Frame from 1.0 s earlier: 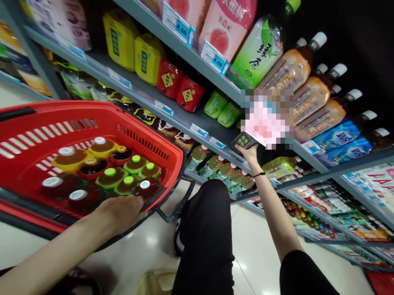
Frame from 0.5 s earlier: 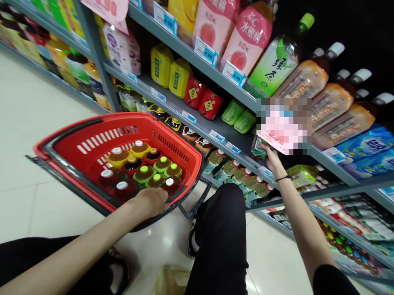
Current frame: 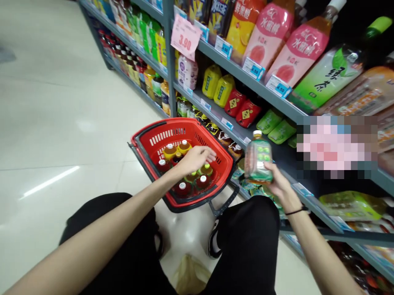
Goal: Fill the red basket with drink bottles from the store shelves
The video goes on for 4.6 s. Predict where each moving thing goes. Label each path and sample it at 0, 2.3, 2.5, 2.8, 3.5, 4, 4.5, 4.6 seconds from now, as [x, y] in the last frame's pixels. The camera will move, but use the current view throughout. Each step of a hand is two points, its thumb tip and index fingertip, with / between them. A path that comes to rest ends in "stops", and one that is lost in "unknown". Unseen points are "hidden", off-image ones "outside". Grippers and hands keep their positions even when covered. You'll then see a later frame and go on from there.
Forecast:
green-labelled tea bottle with white cap: [259, 158] [223, 165] [212, 159] [203, 151] [189, 151] [215, 143] stops
left hand: [214, 152]/[216, 159] [216, 198]/[210, 159] [209, 175]/[200, 135] [198, 148]/[189, 130] [174, 134]/[191, 141] [210, 162]/[206, 132] [215, 161]/[201, 127] [215, 162]/[206, 127]

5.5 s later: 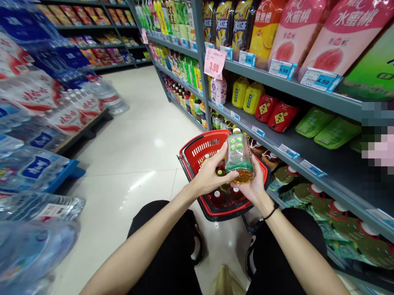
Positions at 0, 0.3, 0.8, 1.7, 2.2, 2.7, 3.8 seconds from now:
green-labelled tea bottle with white cap: [239, 157] [241, 155] [242, 151] [251, 149] stops
left hand: [238, 175]/[233, 146] [241, 169]/[237, 158] [247, 166]/[238, 166] [241, 164]/[251, 162] [244, 170]/[250, 164] [242, 168]/[250, 168] [238, 175]/[245, 172]
right hand: [251, 155]/[236, 159] [252, 154]/[240, 153] [253, 155]/[242, 150] [264, 153]/[244, 154] [261, 154]/[246, 153] [261, 154]/[245, 156] [260, 157]/[245, 156]

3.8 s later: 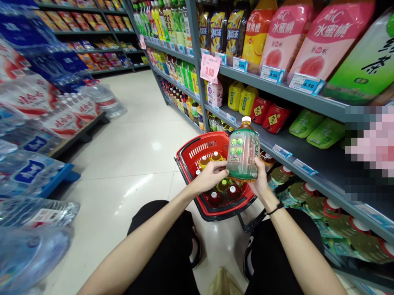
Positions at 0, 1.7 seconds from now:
green-labelled tea bottle with white cap: [244, 151] [210, 151]
left hand: [232, 174]/[239, 171] [210, 159]/[204, 152]
right hand: [253, 156]/[239, 156] [253, 189]/[255, 189]

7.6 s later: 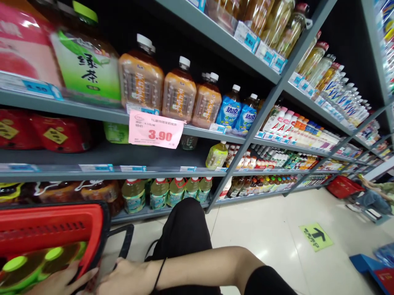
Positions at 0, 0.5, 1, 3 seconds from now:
red shopping basket: [49, 250] [46, 250] outside outside
right hand: [101, 289]/outside [122, 282]/[108, 280] [134, 287]/[129, 272] [150, 286]/[137, 266]

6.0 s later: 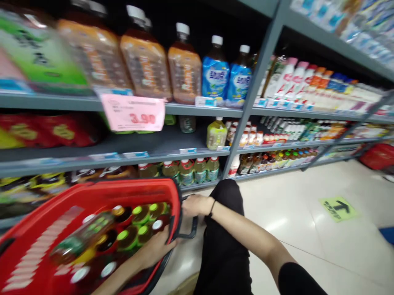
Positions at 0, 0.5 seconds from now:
red shopping basket: [95, 238] [129, 242]
left hand: [178, 237]/[178, 234] [205, 234]/[198, 227]
right hand: [187, 212]/[191, 213] [198, 199]/[197, 197]

